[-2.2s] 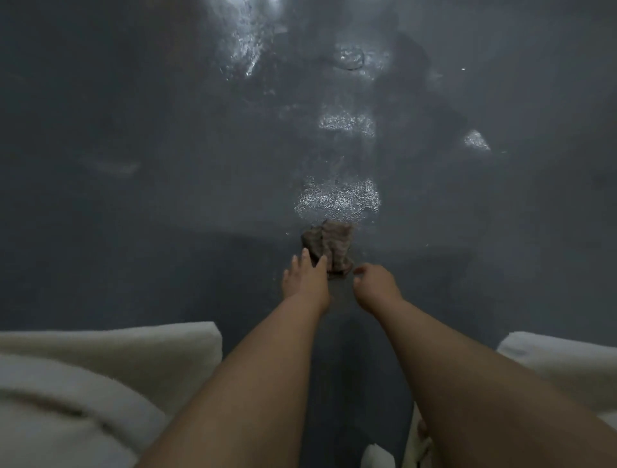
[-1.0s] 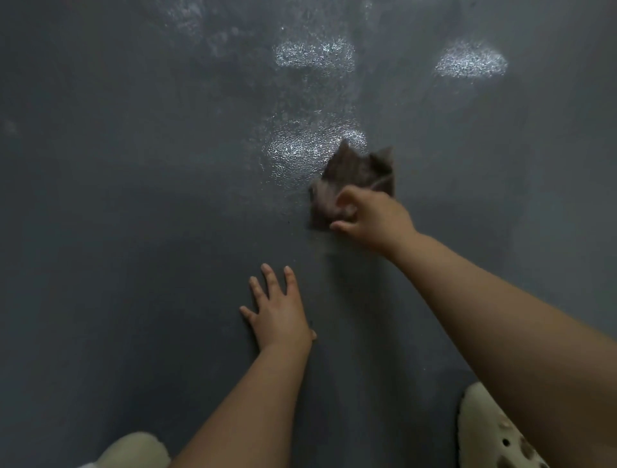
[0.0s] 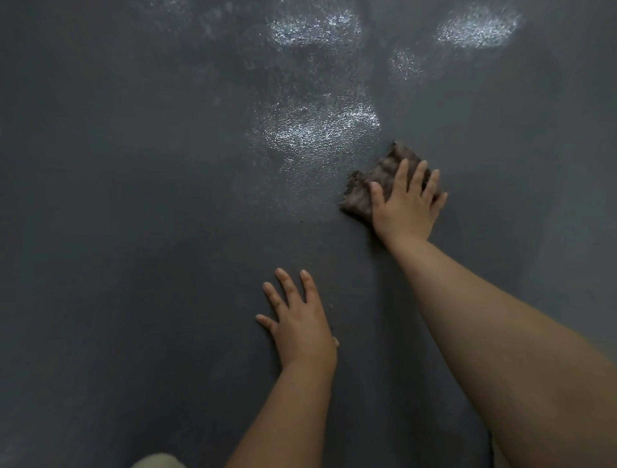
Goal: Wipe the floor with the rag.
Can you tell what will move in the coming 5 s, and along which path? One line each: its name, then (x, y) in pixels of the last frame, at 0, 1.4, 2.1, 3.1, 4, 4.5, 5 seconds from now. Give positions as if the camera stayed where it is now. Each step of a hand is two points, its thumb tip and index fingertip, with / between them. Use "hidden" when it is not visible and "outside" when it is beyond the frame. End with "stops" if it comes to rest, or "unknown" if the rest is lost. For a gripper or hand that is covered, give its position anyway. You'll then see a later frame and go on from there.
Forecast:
brown rag: (389, 188) (464, 321) (565, 311) (484, 257) (325, 258) (233, 297) (209, 360)
left hand: (334, 333)/(299, 265) (332, 333)/(300, 265) (333, 335)/(299, 265) (335, 339)/(302, 265) (224, 393)/(174, 326) (218, 398)/(182, 325) (15, 393)/(90, 312)
right hand: (375, 184)/(406, 160) (419, 300)/(457, 299) (544, 290)/(585, 309) (456, 246)/(495, 237) (318, 258)/(332, 221) (207, 319)/(207, 269) (240, 354)/(245, 309)

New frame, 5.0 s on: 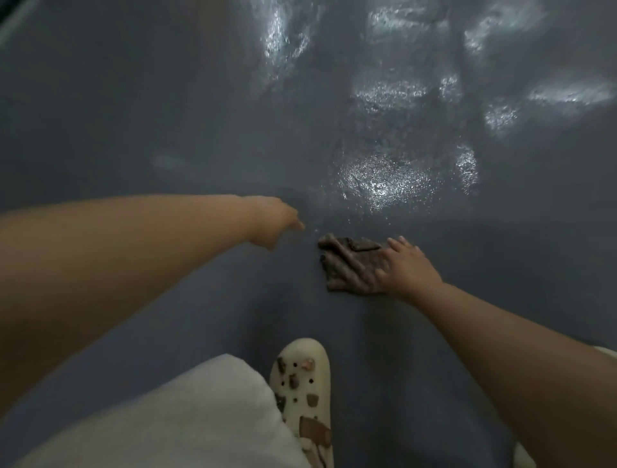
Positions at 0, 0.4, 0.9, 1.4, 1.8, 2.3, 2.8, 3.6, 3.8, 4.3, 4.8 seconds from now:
brown rag: (357, 265) (354, 266) (306, 234) (350, 237) (338, 201) (300, 252) (236, 244) (249, 264) (193, 290) (261, 299) (321, 278)
left hand: (276, 243)/(306, 217) (363, 278)/(371, 249) (351, 235)/(344, 205) (386, 253)/(383, 223) (364, 213)/(365, 189) (332, 265)/(324, 246) (261, 244)/(243, 223) (279, 272)/(265, 245) (219, 284)/(192, 272) (294, 286)/(263, 274) (318, 280)/(314, 250)
right hand: (376, 267)/(376, 246) (397, 263)/(395, 241) (380, 242)/(379, 221) (412, 229)/(420, 209) (380, 223)/(381, 202) (343, 229)/(349, 209) (317, 253)/(315, 228) (309, 266)/(305, 242) (312, 267)/(306, 241) (320, 265)/(314, 243) (330, 297)/(332, 274)

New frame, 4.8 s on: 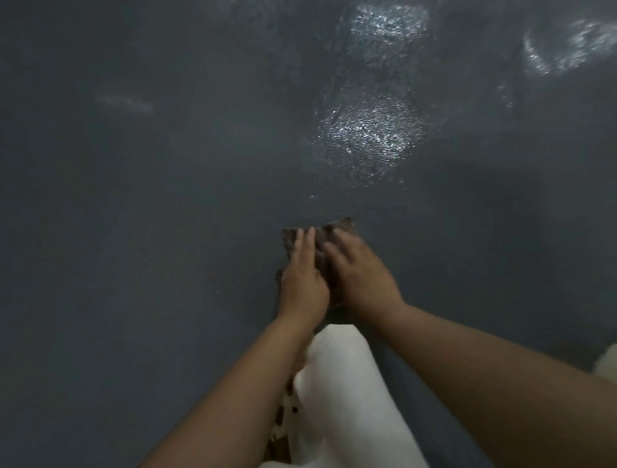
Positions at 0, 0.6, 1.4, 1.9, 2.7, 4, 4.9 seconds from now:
brown rag: (318, 259) (341, 262) (370, 280) (378, 281) (415, 322) (386, 268) (397, 287)
left hand: (315, 262)/(310, 223) (333, 290)/(335, 251) (363, 323)/(375, 281) (366, 316)/(372, 283) (373, 327)/(371, 260) (418, 283)/(396, 237) (415, 321)/(423, 283)
right hand: (330, 282)/(332, 252) (357, 282)/(346, 248) (373, 323)/(383, 281) (399, 298)/(398, 299) (481, 319)/(477, 306) (474, 291)/(482, 264) (424, 296)/(431, 267)

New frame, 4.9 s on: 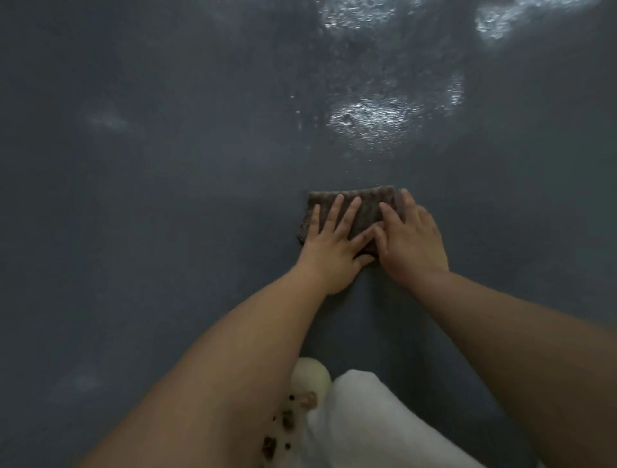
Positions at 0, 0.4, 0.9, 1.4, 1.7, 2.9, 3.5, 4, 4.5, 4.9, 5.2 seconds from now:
brown rag: (351, 222) (188, 294) (120, 296) (160, 367) (203, 287) (335, 293) (435, 258) (428, 323) (561, 262) (565, 348) (572, 301)
left hand: (373, 253)/(378, 217) (220, 297)/(195, 270) (154, 287)/(126, 267) (192, 349)/(158, 337) (227, 299)/(222, 263) (310, 288)/(319, 262) (350, 317)/(357, 270) (370, 319)/(378, 275) (375, 331)/(391, 284) (398, 353)/(418, 305) (406, 354)/(425, 311)
right hand: (374, 224)/(382, 198) (270, 270)/(265, 243) (258, 281)/(248, 252) (258, 286)/(249, 253) (265, 283)/(251, 252) (314, 310)/(313, 291) (400, 268)/(404, 234) (377, 343)/(390, 308) (521, 254)/(542, 224) (512, 317)/(550, 299) (521, 288)/(541, 258)

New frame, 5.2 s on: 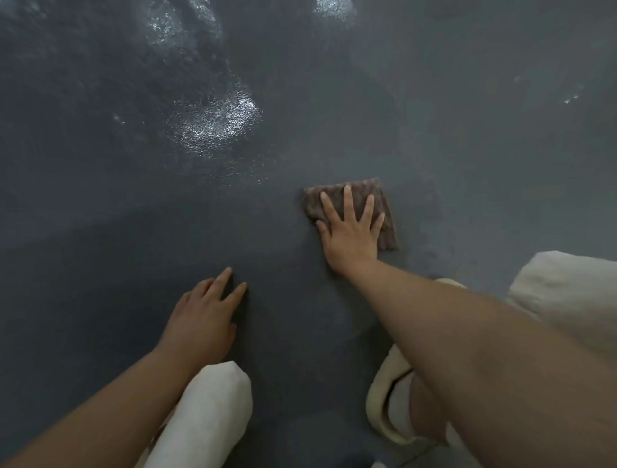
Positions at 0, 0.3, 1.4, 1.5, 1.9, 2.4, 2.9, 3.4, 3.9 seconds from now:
brown rag: (351, 214) (393, 199) (411, 238) (400, 255) (294, 282) (283, 264) (236, 320) (232, 333) (232, 333)
left hand: (240, 312)/(247, 268) (240, 317)/(247, 270) (239, 323)/(249, 277) (239, 324)/(249, 278) (239, 324)/(249, 283) (231, 330)/(230, 280) (186, 368)/(196, 307) outside/(138, 460) (198, 401)/(179, 345)
right hand: (318, 219)/(325, 191) (371, 198)/(379, 172) (382, 233)/(403, 216) (368, 252)/(390, 237) (271, 321)/(269, 294) (250, 293)/(257, 256) (262, 352)/(266, 337) (326, 432)/(315, 379) (290, 363)/(282, 332)

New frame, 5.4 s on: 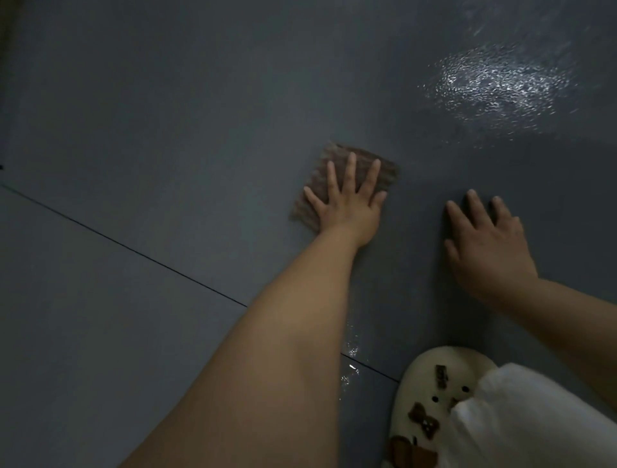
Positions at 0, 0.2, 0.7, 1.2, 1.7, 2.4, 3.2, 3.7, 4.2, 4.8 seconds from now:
brown rag: (344, 191) (289, 210) (262, 265) (294, 286) (421, 277) (437, 277) (557, 239) (571, 226) (587, 222) outside
left hand: (381, 190)/(373, 159) (319, 200)/(303, 175) (288, 253)/(266, 232) (328, 282)/(302, 265) (457, 290)/(442, 255) (400, 239)/(401, 236) (499, 272)/(518, 277) (493, 207)/(503, 194) (511, 255)/(505, 185) (578, 332)/(616, 265)
right hand: (445, 233)/(453, 195) (445, 236)/(451, 195) (438, 238)/(449, 198) (446, 237)/(450, 200) (539, 275)/(529, 267) (490, 230)/(483, 218) (490, 308)/(489, 276) (585, 237)/(567, 236) (502, 233)/(510, 186) outside

